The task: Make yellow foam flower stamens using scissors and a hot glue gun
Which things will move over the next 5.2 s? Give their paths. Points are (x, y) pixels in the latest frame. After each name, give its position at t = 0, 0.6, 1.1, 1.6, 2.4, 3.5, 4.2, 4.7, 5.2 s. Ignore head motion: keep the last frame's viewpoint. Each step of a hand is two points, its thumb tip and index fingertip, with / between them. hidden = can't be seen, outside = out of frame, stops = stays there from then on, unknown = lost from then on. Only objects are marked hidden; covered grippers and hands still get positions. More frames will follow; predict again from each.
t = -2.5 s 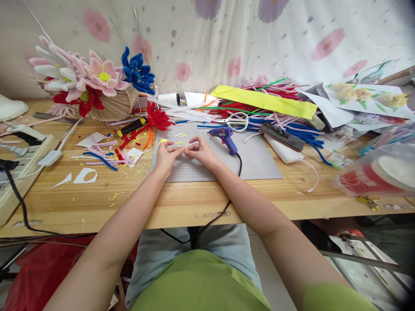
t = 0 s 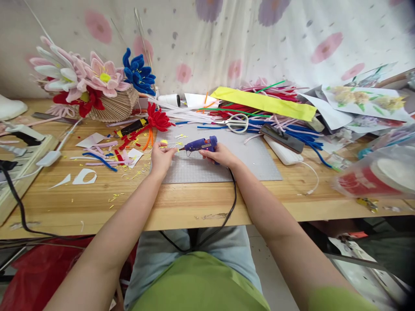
blue hot glue gun: (202, 144) (201, 145) (201, 145) (202, 145) (201, 145) (221, 134) (223, 137) stops
white stamen with yellow foam tip: (178, 149) (177, 151) (177, 151) (178, 151) (177, 150) (178, 145) (181, 153) stops
left hand: (177, 148)/(166, 145) (177, 148)/(166, 145) (178, 148)/(167, 145) (179, 148)/(167, 146) (179, 150)/(168, 146) (177, 146)/(164, 144) (185, 151)/(171, 147) (187, 147)/(176, 144) (187, 151)/(171, 145)
right hand: (199, 151)/(204, 156) (198, 153)/(204, 157) (198, 153)/(201, 153) (198, 151)/(205, 156) (198, 152)/(203, 154) (214, 138)/(221, 144) (183, 159)/(187, 141) (186, 155)/(192, 145) (184, 161)/(188, 146)

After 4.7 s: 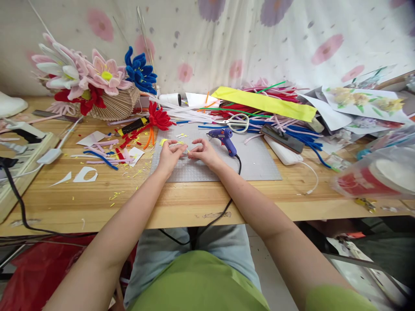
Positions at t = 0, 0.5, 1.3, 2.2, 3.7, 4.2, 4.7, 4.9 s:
white stamen with yellow foam tip: (187, 151) (184, 152) (188, 150) (182, 135) (179, 143) stops
left hand: (189, 146)/(177, 143) (188, 151)/(173, 144) (188, 150)/(174, 142) (185, 140)/(173, 134) (170, 139)/(166, 136) (171, 152)/(166, 147) (162, 152)/(158, 144) (164, 151)/(165, 143)
right hand: (187, 154)/(193, 144) (185, 160)/(189, 145) (188, 156)/(192, 147) (198, 150)/(200, 145) (189, 139)/(191, 140) (200, 149)/(202, 155) stops

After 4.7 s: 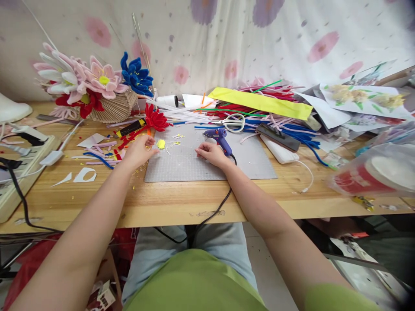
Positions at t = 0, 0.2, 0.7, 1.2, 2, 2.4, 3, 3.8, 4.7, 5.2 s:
small yellow foam rectangle: hidden (160, 145) (156, 144) (186, 157) stops
left hand: (158, 153)/(154, 144) (160, 151)/(161, 144) (154, 144)/(151, 136) (180, 159)/(185, 148) (162, 148)/(154, 141) (165, 151)/(159, 142) (171, 153)/(163, 144) (170, 151)/(162, 142) (161, 149)/(155, 137) (163, 145)/(160, 133)
right hand: (195, 150)/(198, 154) (195, 150)/(198, 154) (195, 150)/(198, 154) (195, 149)/(198, 153) (203, 152)/(205, 150) (203, 156)/(204, 155) (171, 151)/(172, 142) (173, 150)/(177, 141) (188, 147)/(194, 140) (197, 137)/(200, 130)

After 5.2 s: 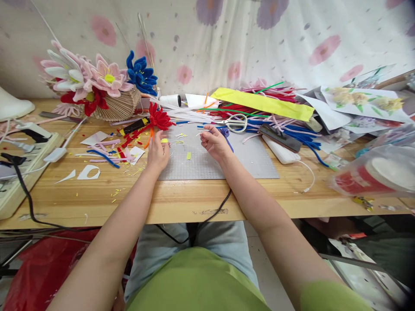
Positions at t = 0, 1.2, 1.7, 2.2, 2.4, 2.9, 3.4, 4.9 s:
blue hot glue gun: (223, 134) (223, 134) (223, 134) (223, 134) (219, 136) (221, 133) (206, 144) (205, 145)
thin white stamen stem: (168, 144) (178, 147) (173, 143) (178, 148) (179, 148) (181, 149) stops
left hand: (167, 144)/(164, 132) (176, 147)/(176, 149) (170, 144)/(170, 146) (174, 149)/(175, 150) (176, 150)/(176, 152) stops
right hand: (201, 135)/(204, 130) (192, 142)/(198, 138) (187, 141)/(188, 125) (205, 146)/(206, 145) (227, 147)/(230, 149) (214, 137)/(219, 141) (201, 150)/(208, 156) (200, 151)/(208, 157)

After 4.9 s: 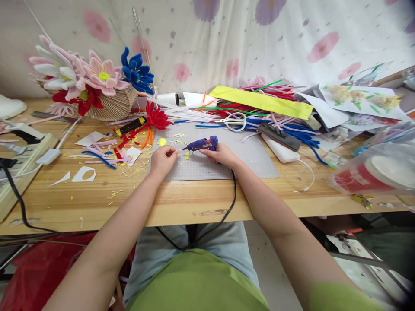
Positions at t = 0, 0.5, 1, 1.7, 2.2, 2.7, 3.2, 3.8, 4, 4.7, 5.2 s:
blue hot glue gun: (204, 144) (207, 142) (204, 143) (213, 139) (225, 135) (226, 138) stops
left hand: (177, 151)/(177, 154) (176, 151)/(176, 153) (177, 151)/(177, 153) (176, 150)/(175, 153) (174, 148)/(173, 151) (173, 150)/(171, 152) (182, 154)/(179, 155) (184, 154)/(181, 157) (183, 154)/(180, 156) (185, 155)/(183, 153) (188, 157)/(185, 152)
right hand: (199, 151)/(207, 156) (202, 149)/(212, 155) (200, 150)/(207, 155) (207, 145)/(214, 152) (221, 138)/(228, 131) (195, 159)/(187, 149) (191, 148)/(195, 142) (189, 150)/(195, 143) stops

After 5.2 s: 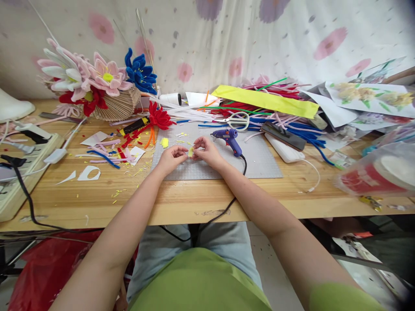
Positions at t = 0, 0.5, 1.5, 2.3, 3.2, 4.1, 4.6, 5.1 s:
small yellow foam rectangle: (191, 152) (193, 148) (193, 146) (194, 148) (196, 148) (194, 147) stops
left hand: (190, 157)/(188, 151) (180, 147)/(174, 138) (190, 144)/(191, 149) (192, 145)/(191, 150) (195, 151)/(193, 150) (195, 147)/(190, 149) (192, 144)/(190, 146) (193, 143)/(187, 147)

